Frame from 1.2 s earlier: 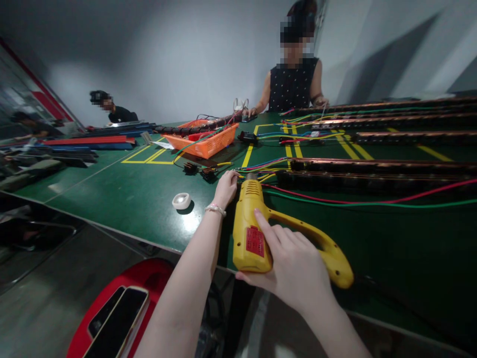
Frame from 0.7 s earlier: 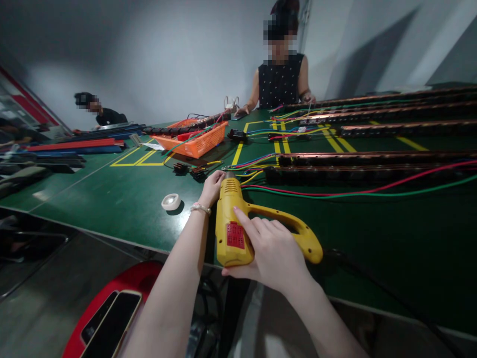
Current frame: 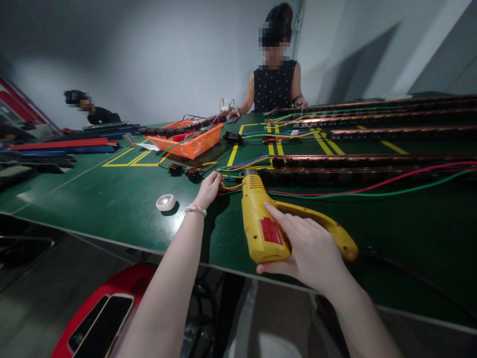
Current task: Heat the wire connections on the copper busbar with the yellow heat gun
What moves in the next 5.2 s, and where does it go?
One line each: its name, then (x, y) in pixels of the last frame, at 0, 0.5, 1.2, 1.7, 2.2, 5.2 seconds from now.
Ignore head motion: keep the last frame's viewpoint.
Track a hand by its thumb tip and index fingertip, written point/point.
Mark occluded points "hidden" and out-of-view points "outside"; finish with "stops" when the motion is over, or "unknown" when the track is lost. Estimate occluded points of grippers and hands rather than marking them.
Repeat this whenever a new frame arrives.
yellow heat gun: (268, 226) (249, 231) (237, 235) (261, 229) (268, 226) (238, 235)
bundle of colored busbar wires: (233, 185) (228, 180) (240, 179) (230, 184) (235, 182) (241, 179)
right hand: (258, 263)/(268, 205) (234, 278)/(247, 211) (223, 277)/(236, 212) (246, 273)/(259, 207) (252, 258)/(268, 206) unknown

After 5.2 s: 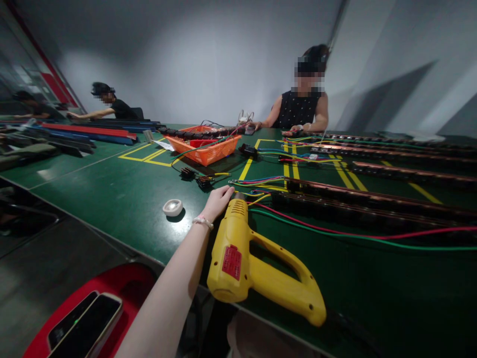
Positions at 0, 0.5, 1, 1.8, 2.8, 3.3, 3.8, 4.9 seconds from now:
yellow heat gun: (240, 259) (240, 259) (240, 259) (248, 256) (281, 266) (264, 262) (241, 259) (273, 257)
bundle of colored busbar wires: (252, 198) (252, 197) (252, 197) (251, 196) (243, 199) (239, 198) (253, 199) (242, 199)

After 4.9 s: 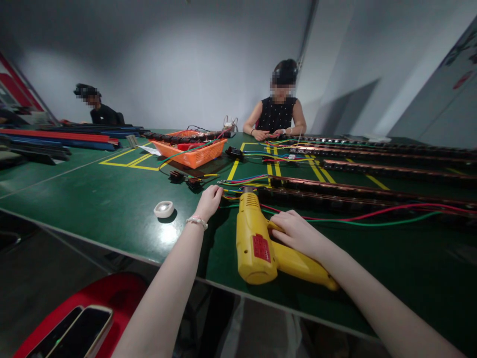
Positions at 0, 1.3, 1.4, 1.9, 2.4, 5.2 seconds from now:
yellow heat gun: (262, 246) (266, 243) (267, 244) (238, 247) (252, 247) (264, 250)
bundle of colored busbar wires: (232, 196) (232, 196) (233, 197) (243, 196) (227, 194) (230, 195)
right hand: (270, 230)/(274, 234) (275, 229)/(278, 233) (275, 229)/(279, 233) (249, 228)/(252, 231) (260, 230)/(264, 233) (272, 233)/(275, 235)

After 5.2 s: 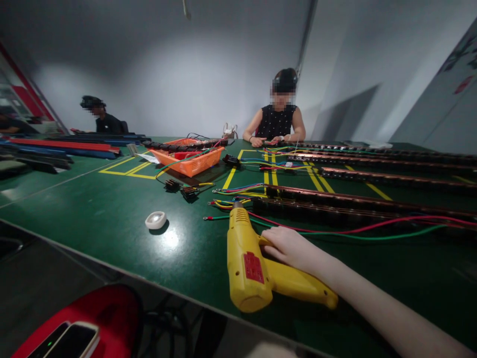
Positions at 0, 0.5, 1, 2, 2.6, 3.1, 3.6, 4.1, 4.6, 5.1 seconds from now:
yellow heat gun: (255, 266) (256, 267) (247, 271) (241, 262) (260, 261) (243, 262) (219, 262) (230, 262) (262, 258) (251, 261)
bundle of colored busbar wires: (222, 206) (227, 205) (223, 206) (218, 205) (225, 205) (222, 205) (235, 205) (238, 203) (229, 205) (224, 206)
right hand: (263, 247)/(267, 249) (263, 246)/(268, 249) (256, 247)/(260, 248) (253, 246)/(256, 243) (270, 244)/(273, 244) (255, 244)/(259, 245) (236, 244)/(239, 243) (244, 245)/(248, 245) (272, 245)/(276, 246) (264, 245)/(267, 246)

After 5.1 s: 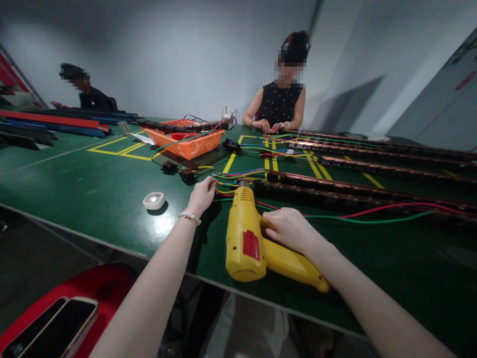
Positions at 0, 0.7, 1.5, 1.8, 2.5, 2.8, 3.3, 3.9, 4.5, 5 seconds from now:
yellow heat gun: (253, 242) (224, 242) (264, 240) (252, 240) (227, 243) (240, 242) (254, 241) (254, 240) (225, 246) (254, 241)
bundle of colored busbar wires: (226, 189) (238, 187) (229, 186) (225, 187) (238, 188) (222, 186) (224, 189) (224, 188) (235, 188) (226, 189)
right hand: (266, 227)/(269, 228) (241, 227)/(246, 225) (274, 226)/(279, 227) (264, 224)/(269, 224) (242, 226)/(247, 221) (253, 227)/(257, 224) (266, 226)/(268, 221) (264, 221)/(260, 213) (240, 223)/(233, 215) (269, 221)/(258, 198)

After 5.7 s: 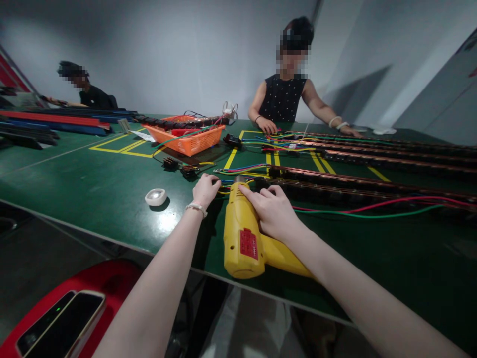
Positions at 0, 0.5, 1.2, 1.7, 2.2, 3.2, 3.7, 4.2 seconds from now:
yellow heat gun: (250, 239) (225, 237) (256, 232) (243, 236) (227, 234) (252, 235) (225, 236) (236, 236)
bundle of colored busbar wires: (226, 187) (236, 183) (229, 184) (224, 180) (240, 180) (228, 185) (241, 183) (223, 182)
right hand: (261, 214)/(242, 187) (240, 212)/(222, 185) (268, 210)/(251, 182) (255, 211)/(237, 183) (244, 209)/(225, 181) (266, 213)/(261, 213) (243, 211)/(238, 209) (254, 215)/(249, 213)

